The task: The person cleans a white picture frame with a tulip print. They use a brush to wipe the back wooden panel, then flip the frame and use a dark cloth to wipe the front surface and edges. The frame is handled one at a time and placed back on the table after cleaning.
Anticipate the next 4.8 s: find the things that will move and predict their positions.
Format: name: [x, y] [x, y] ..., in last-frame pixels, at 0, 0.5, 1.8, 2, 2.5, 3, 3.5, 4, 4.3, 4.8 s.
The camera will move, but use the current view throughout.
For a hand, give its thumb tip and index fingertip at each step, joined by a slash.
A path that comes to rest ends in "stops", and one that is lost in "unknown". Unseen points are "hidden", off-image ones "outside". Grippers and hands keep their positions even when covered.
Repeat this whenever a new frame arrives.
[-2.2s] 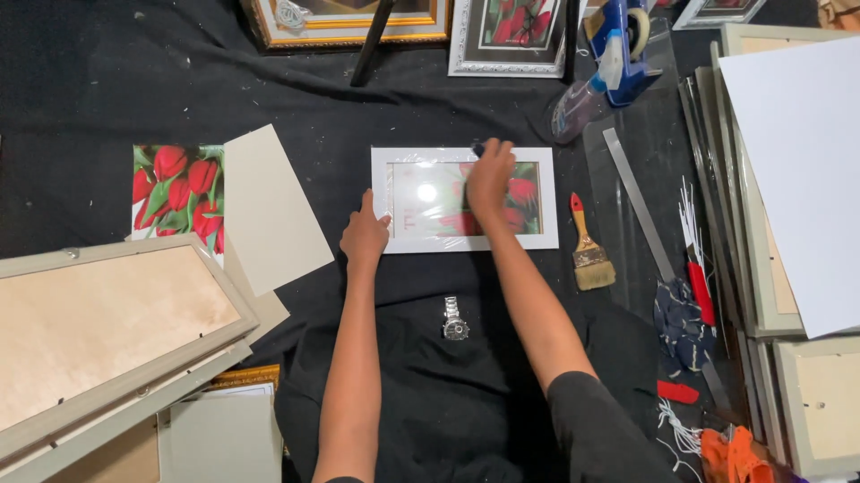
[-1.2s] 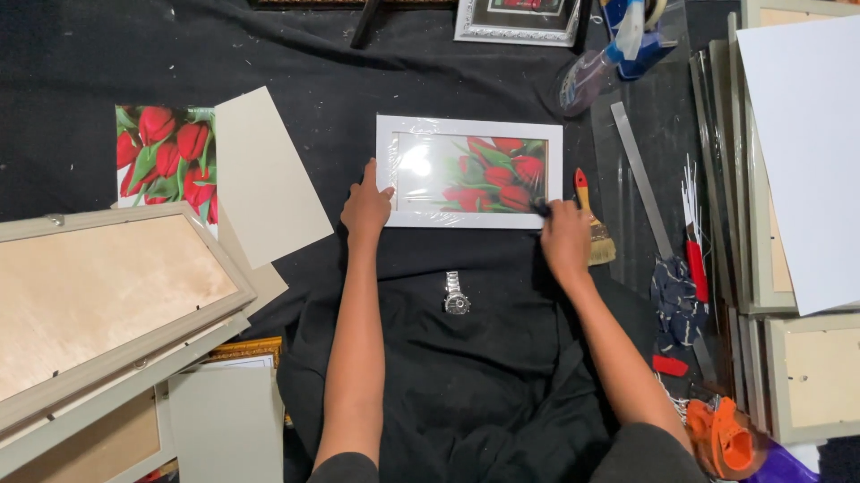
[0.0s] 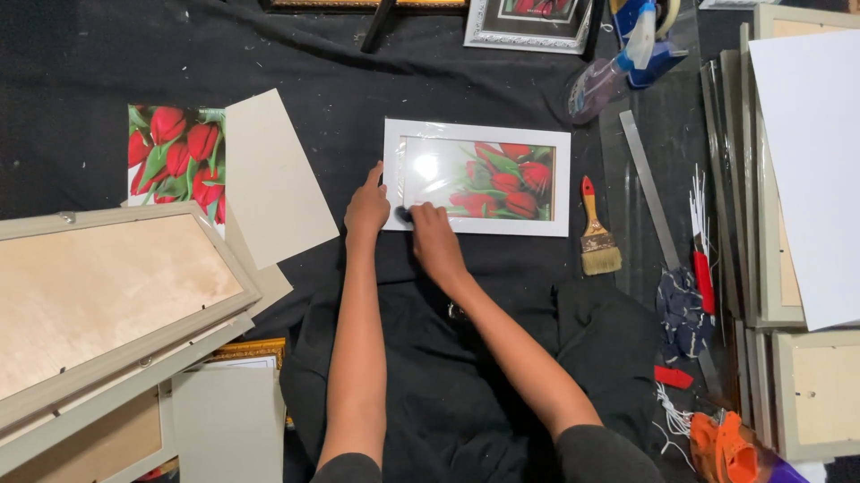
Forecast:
dark blue wiping cloth: [404, 213] [560, 160] [452, 125] [400, 127] [394, 138] [407, 163] [489, 215] [394, 231] [549, 215] [470, 210]
right hand: [420, 231]/[411, 215] [567, 174]/[569, 161] [459, 138]/[458, 125] [410, 128]/[406, 119] [405, 136]/[396, 132] [426, 164]/[412, 156] [502, 223]/[491, 212] [413, 241]/[403, 227] [560, 223]/[561, 210] [483, 220]/[472, 208]

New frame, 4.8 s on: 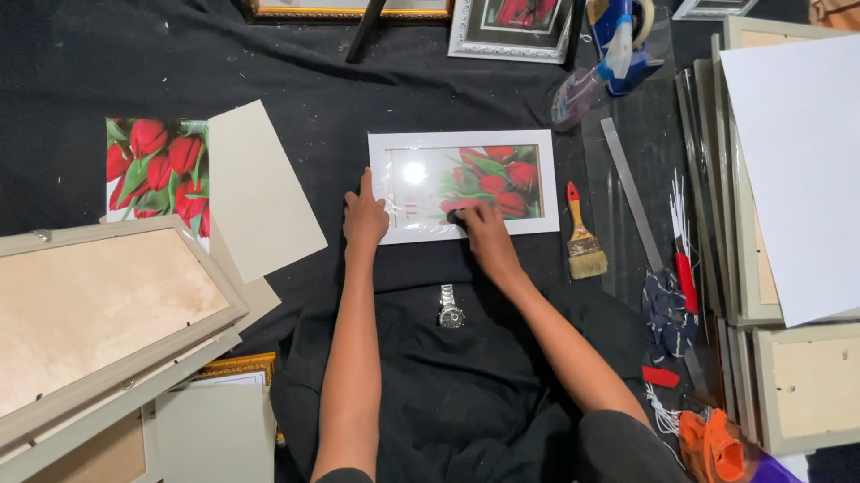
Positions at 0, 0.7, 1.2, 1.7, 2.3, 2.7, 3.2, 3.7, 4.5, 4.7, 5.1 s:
dark blue wiping cloth: [457, 217] [465, 148] [506, 133] [466, 139] [378, 182] [510, 187] [517, 212] [391, 238] [428, 128] [362, 157] [427, 234]
right hand: [470, 226]/[460, 215] [467, 156]/[468, 146] [515, 142]/[520, 132] [477, 147]/[472, 137] [389, 197]/[379, 182] [516, 201]/[516, 189] [524, 230]/[521, 206] [403, 245]/[394, 232] [438, 132]/[431, 118] [378, 153]/[366, 148] [443, 246]/[429, 239]

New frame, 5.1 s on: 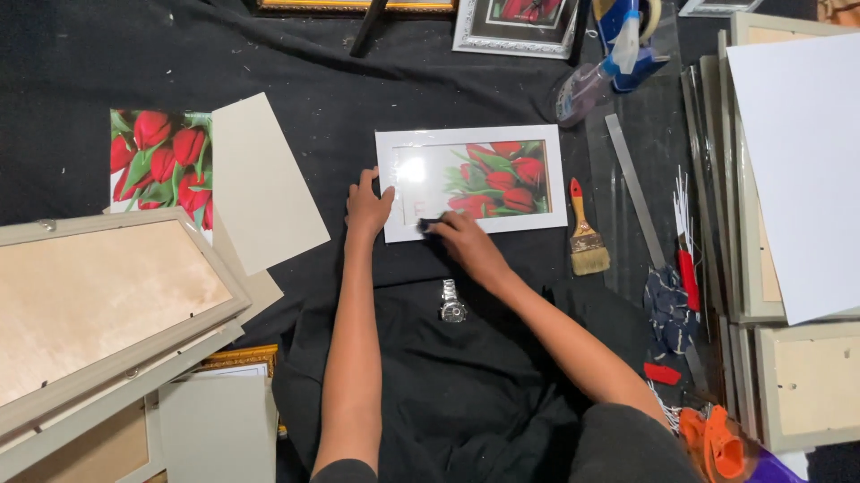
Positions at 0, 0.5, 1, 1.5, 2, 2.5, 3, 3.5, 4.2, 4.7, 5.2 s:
white picture frame with tulip print: [472, 182] [471, 182] [468, 172] [469, 174] [468, 176] [470, 173] [470, 174] [474, 178] [494, 165] [496, 175] [497, 178]
dark blue wiping cloth: [429, 227] [399, 235] [457, 135] [537, 215] [376, 176] [511, 131] [562, 208] [569, 187] [609, 173] [618, 167] [372, 144]
left hand: [390, 188]/[377, 175] [384, 181]/[378, 172] [388, 190]/[374, 168] [390, 190]/[377, 173] [354, 170]/[372, 170] [389, 183]/[376, 174] [384, 182]/[377, 177] [397, 181]/[391, 177] [419, 157]/[388, 135] [405, 171]/[400, 161] [398, 177]/[389, 144]
right hand: [445, 239]/[431, 232] [413, 245]/[407, 234] [474, 131]/[471, 123] [548, 228]/[550, 215] [373, 197]/[367, 191] [527, 134]/[525, 122] [584, 194]/[580, 191] [559, 178]/[569, 180] [601, 164]/[623, 156] [630, 156]/[632, 150] [367, 161]/[364, 138]

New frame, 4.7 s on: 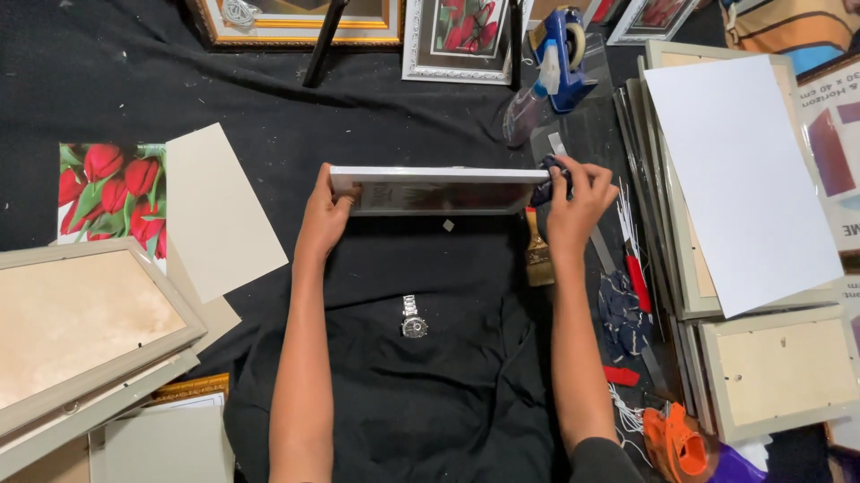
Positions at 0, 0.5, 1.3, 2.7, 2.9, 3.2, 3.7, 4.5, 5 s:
white picture frame with tulip print: [438, 190] [444, 195] [450, 192] [427, 162] [427, 163] [423, 165] [422, 168] [454, 190] [472, 195]
dark blue wiping cloth: [547, 178] [314, 165] [447, 169] [489, 178] [540, 129] [473, 115] [496, 127] [555, 118] [570, 153]
left hand: [353, 191]/[348, 182] [348, 197]/[338, 167] [356, 193]/[359, 174] [374, 177]/[361, 163] [372, 179]/[359, 167] [367, 182]/[359, 168] [375, 184]/[359, 178] [369, 203]/[367, 170] [386, 202]/[393, 209]
right hand: [556, 168]/[557, 162] [310, 182]/[305, 160] [414, 200]/[428, 138] [476, 162]/[492, 125] [565, 138]/[557, 89] [482, 120]/[480, 85] [524, 132]/[504, 99] [579, 127]/[574, 110] [571, 157]/[549, 140]

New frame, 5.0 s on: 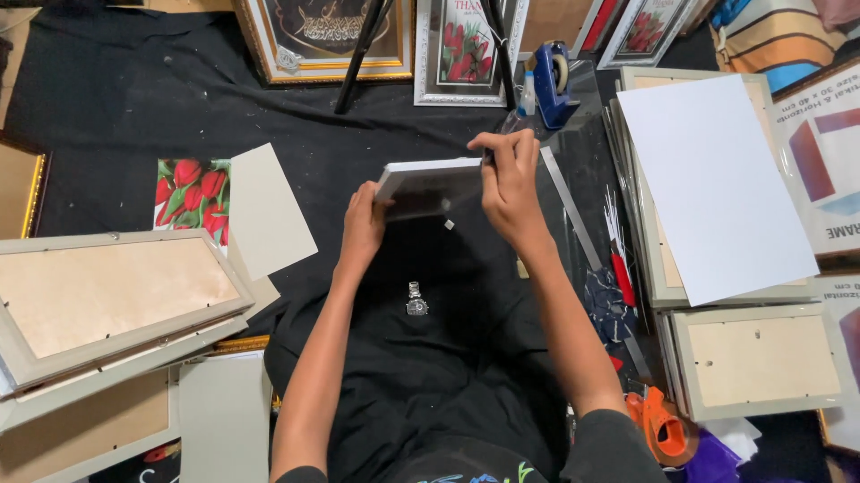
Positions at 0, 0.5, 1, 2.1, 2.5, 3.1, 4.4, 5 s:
white picture frame with tulip print: [437, 188] [411, 198] [418, 207] [424, 192] [420, 196] [423, 198] [431, 168] [423, 170]
dark blue wiping cloth: [488, 156] [505, 189] [506, 209] [392, 178] [485, 165] [463, 165] [461, 190] [455, 191]
left hand: [382, 195]/[388, 201] [413, 196]/[416, 187] [383, 208]/[315, 172] [358, 196]/[347, 198] [363, 201]/[354, 200] [362, 200]/[353, 201] [374, 197]/[362, 176] [378, 195]/[364, 174]
right hand: [490, 158]/[473, 147] [493, 186]/[493, 178] [495, 205]/[498, 197] [391, 192]/[387, 169] [484, 173]/[486, 162] [461, 175]/[465, 164] [456, 178]/[480, 151] [446, 176]/[455, 160]

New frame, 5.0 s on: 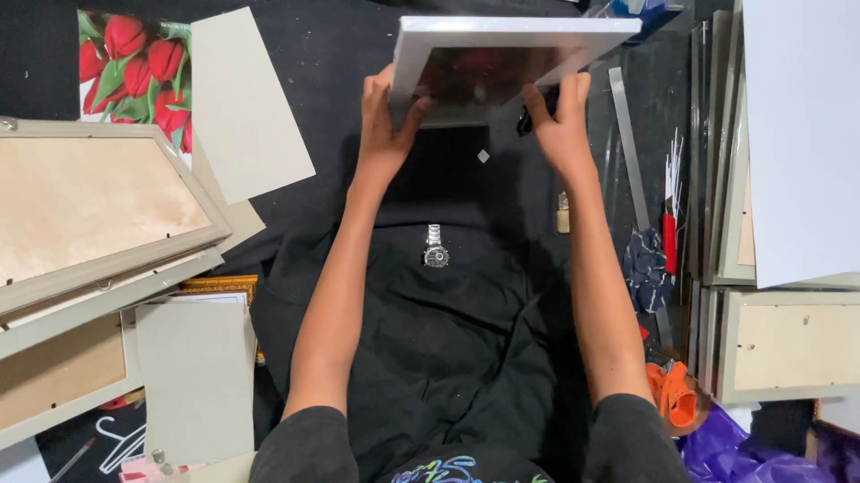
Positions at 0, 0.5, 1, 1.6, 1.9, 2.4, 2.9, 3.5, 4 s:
white picture frame with tulip print: [497, 70] [493, 73] [496, 66] [503, 72] [516, 66] [511, 94] [489, 104] [482, 107] [482, 107]
dark blue wiping cloth: [535, 110] [670, 29] [443, 13] [407, 42] outside [690, 90] [632, 93] [440, 70] [602, 80]
left hand: [425, 102]/[406, 66] [420, 94]/[408, 66] [402, 96]/[403, 81] [419, 92]/[419, 85] [419, 99]/[361, 53] [378, 79]/[353, 62] [382, 88]/[371, 80] [384, 99]/[373, 88] [385, 98]/[375, 88]
right hand: [530, 85]/[543, 60] [662, 32]/outside [454, 33]/[451, 3] [409, 66]/[394, 17] [528, 2]/outside [670, 89]/[694, 69] [621, 89]/[631, 76] [440, 86]/[444, 57] [600, 90]/[604, 71]

